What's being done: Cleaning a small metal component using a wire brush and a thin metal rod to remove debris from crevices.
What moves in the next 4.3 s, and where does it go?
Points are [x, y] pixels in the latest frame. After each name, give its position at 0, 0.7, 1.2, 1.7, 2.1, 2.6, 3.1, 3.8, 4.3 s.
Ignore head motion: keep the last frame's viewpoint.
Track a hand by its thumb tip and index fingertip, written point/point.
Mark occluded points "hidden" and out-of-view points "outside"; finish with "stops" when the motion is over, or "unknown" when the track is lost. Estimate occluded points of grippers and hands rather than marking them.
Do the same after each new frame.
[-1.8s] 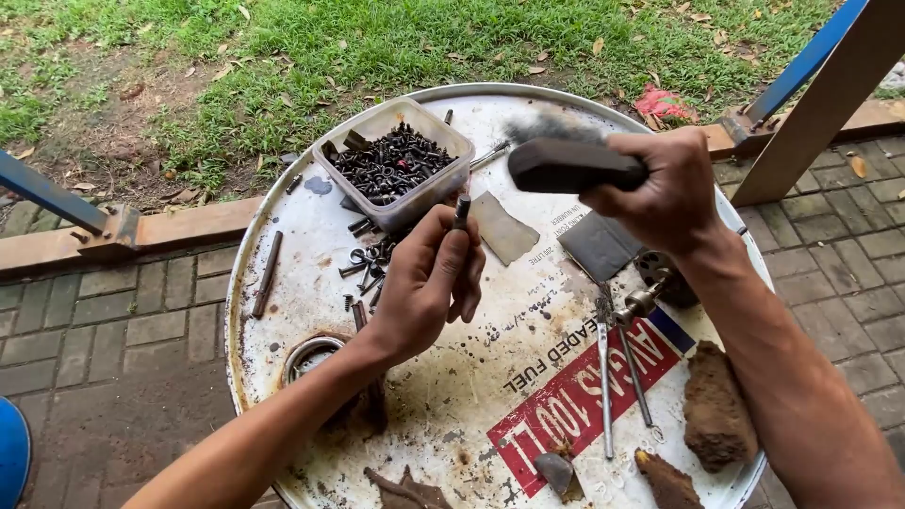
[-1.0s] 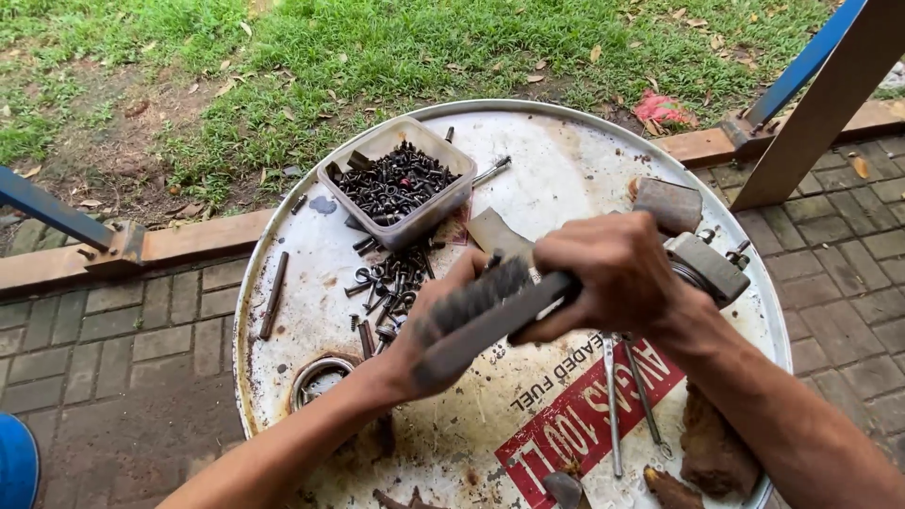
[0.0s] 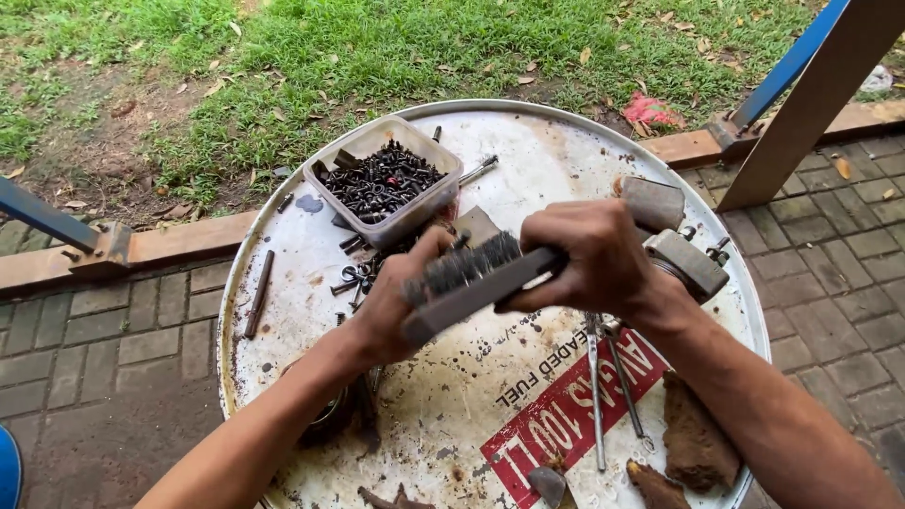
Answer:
wire brush with dark handle: [495, 281] [504, 263] [493, 278] [495, 278] [494, 286] [511, 267] [519, 250] [484, 305] [478, 331]
small cylindrical metal component: [461, 242] hidden hidden [460, 246] [455, 248] [442, 243] [435, 242] [439, 254] [442, 262]
left hand: [465, 279]/[471, 273] [454, 275]/[483, 278] [455, 284]/[470, 281] [454, 282]/[468, 282] [470, 292]/[470, 275] [440, 269]/[455, 274] [432, 262]/[449, 264] [470, 309]/[475, 285] [435, 281]/[455, 286]
right hand: [493, 296]/[538, 265] [494, 272]/[542, 245] [488, 285]/[530, 257] [491, 285]/[536, 257] [492, 296]/[529, 268] [503, 279]/[540, 253] [511, 264]/[554, 245] [488, 311]/[515, 274] [477, 335]/[516, 299]

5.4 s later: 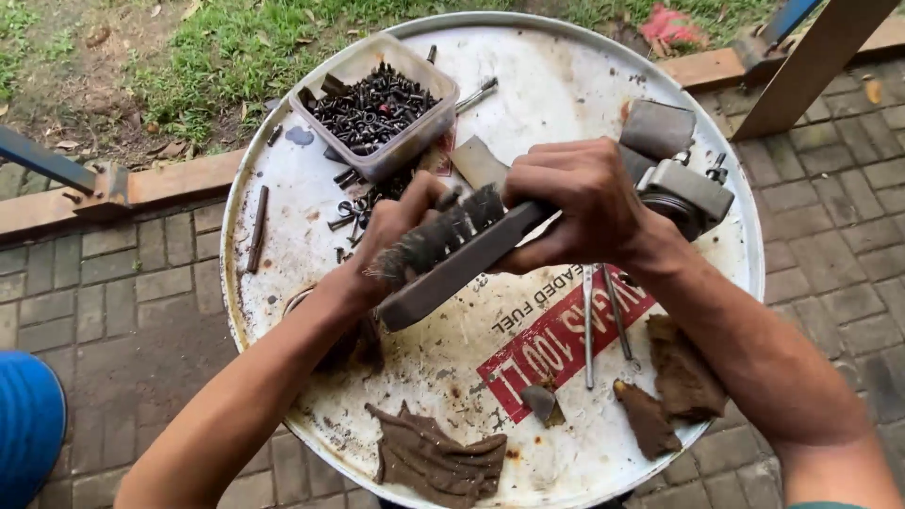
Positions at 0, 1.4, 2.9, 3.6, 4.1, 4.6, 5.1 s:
wire brush with dark handle: [474, 254] [510, 194] [513, 213] [490, 240] [512, 205] [531, 179] [518, 203]
small cylindrical metal component: [447, 199] [431, 180] [438, 197] [426, 190] [417, 185] [415, 194] [440, 188]
left hand: [446, 210]/[453, 213] [415, 201]/[438, 208] [420, 216]/[426, 228] [455, 231]/[445, 225] [412, 213]/[419, 221] [411, 217]/[424, 226] [430, 217]/[440, 223]
right hand: [475, 248]/[524, 216] [513, 202]/[548, 180] [508, 213]/[555, 194] [487, 237]/[531, 213] [514, 218]/[559, 194] [535, 185]/[583, 180] [540, 225]/[567, 185]

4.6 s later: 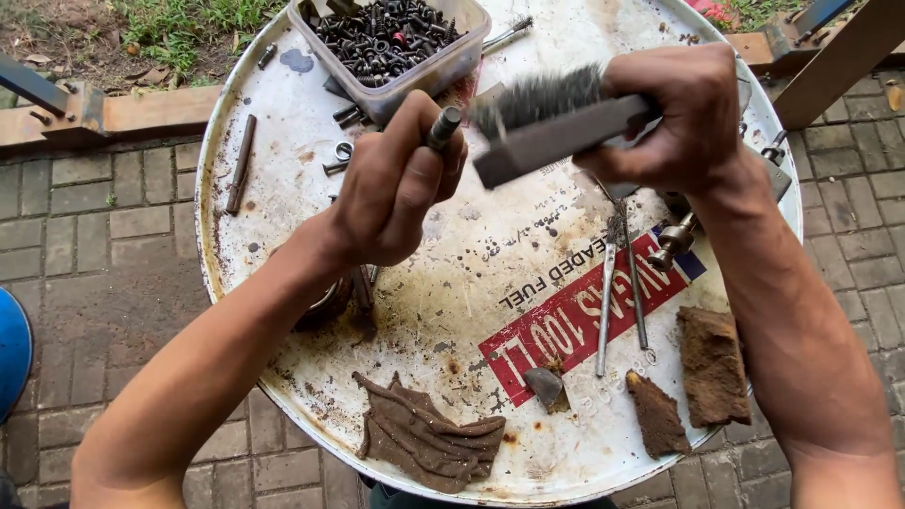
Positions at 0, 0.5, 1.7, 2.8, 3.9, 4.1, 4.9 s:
wire brush with dark handle: [573, 127] [557, 154] [558, 154] [591, 117] [602, 104] [510, 227] [593, 70]
small cylindrical metal component: [443, 129] [473, 124] [472, 134] [457, 114] [457, 136] [488, 146] [423, 68]
left hand: [437, 156]/[449, 171] [459, 159]/[467, 169] [453, 158]/[472, 170] [443, 137]/[453, 165] [438, 153]/[471, 181] [479, 160]/[491, 171] [410, 98]/[441, 123]
right hand: [578, 135]/[635, 134] [587, 182]/[616, 139] [570, 185]/[612, 126] [620, 146]/[640, 113] [604, 126]/[639, 110] [515, 250]/[561, 183] [605, 97]/[631, 83]

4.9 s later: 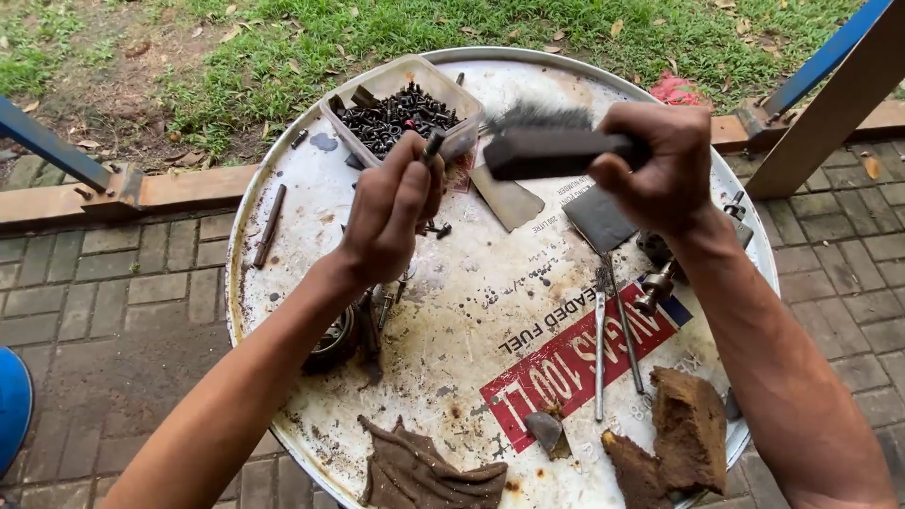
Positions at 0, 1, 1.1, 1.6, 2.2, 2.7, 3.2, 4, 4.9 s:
wire brush with dark handle: [568, 148] [582, 87] [605, 95] [542, 215] [517, 291] [548, 237] [568, 206] [520, 186] [520, 186]
small cylindrical metal component: [433, 147] [510, 215] [498, 204] [488, 230] [477, 259] [476, 265] [482, 258] stops
thin silver metal rod: [600, 349] [600, 349] [600, 349] [600, 349] [600, 349] [600, 349] [600, 349] [600, 349] [581, 192]
left hand: [422, 169]/[446, 188] [514, 235]/[515, 235] [504, 226]/[513, 219] [457, 233]/[467, 210] [472, 254]/[470, 254] [474, 263]/[465, 265] [469, 256]/[463, 260] [467, 256]/[447, 255] [469, 258]/[449, 252]
right hand: [578, 168]/[603, 159] [612, 85]/[557, 135] [624, 95]/[568, 133] [562, 177]/[574, 222] [524, 305]/[562, 252] [561, 247]/[603, 208] [567, 219]/[627, 184] [592, 337]/[542, 313] [547, 206]/[572, 204]

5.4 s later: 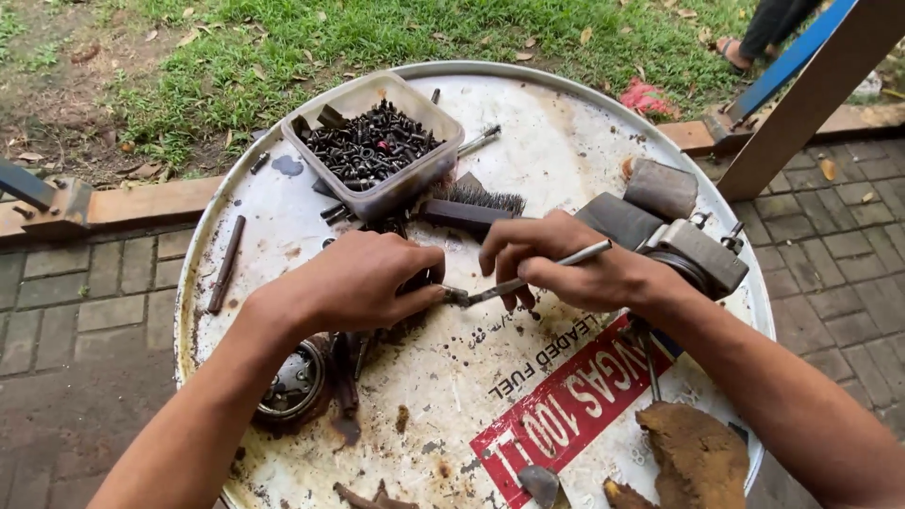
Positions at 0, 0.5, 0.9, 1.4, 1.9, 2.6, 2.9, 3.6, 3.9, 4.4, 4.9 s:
thin silver metal rod: [537, 274] [531, 286] [533, 264] [544, 266] [541, 260] [548, 252] [537, 260] stops
left hand: [435, 294]/[442, 278] [434, 297]/[437, 283] [436, 296]/[439, 282] [437, 312]/[450, 279] [439, 311]/[455, 299] [450, 308]/[456, 296] stops
right hand: [522, 267]/[482, 278] [485, 295]/[481, 293] [486, 282]/[486, 291] [496, 279]/[486, 285] [495, 282]/[482, 293] [500, 268]/[491, 285] [491, 270]/[483, 290] [491, 268]/[481, 288] [490, 274]/[482, 295] [491, 260]/[480, 280] [489, 267]/[480, 287]

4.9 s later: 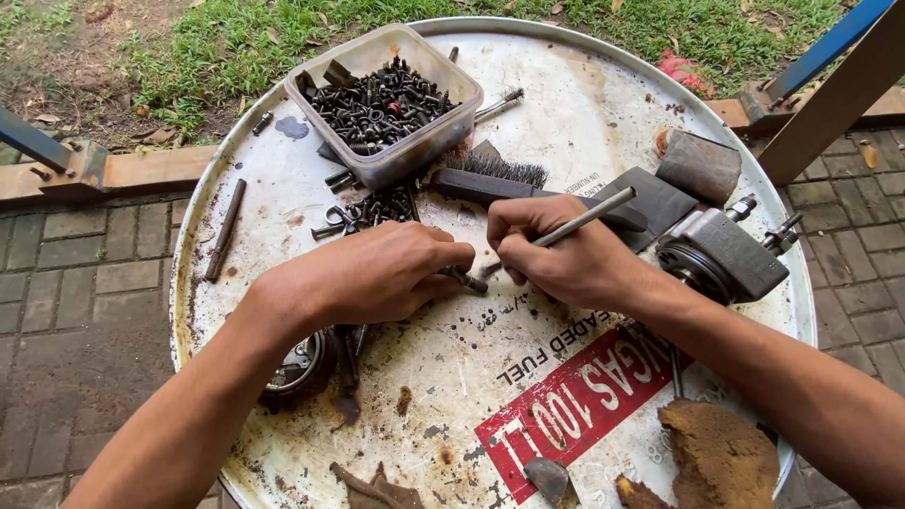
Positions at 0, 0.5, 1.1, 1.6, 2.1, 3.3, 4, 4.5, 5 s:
thin silver metal rod: [557, 233] [612, 197] [613, 157] [602, 244] [565, 249] [568, 243] [558, 242] [566, 237] [558, 245]
gray metal pump housing with shaft: [723, 259] [744, 236] [747, 200] stops
left hand: [457, 289]/[465, 276] [454, 292]/[464, 280] [455, 295]/[452, 294] [454, 298]/[453, 292] [441, 292]/[462, 273] stops
right hand: [504, 244]/[494, 265] [544, 209]/[526, 232] [551, 176]/[533, 188] [511, 253]/[509, 279] [493, 263]/[487, 263] [503, 245]/[498, 271] [500, 240]/[492, 271] [508, 239]/[497, 266] [500, 248]/[497, 277]

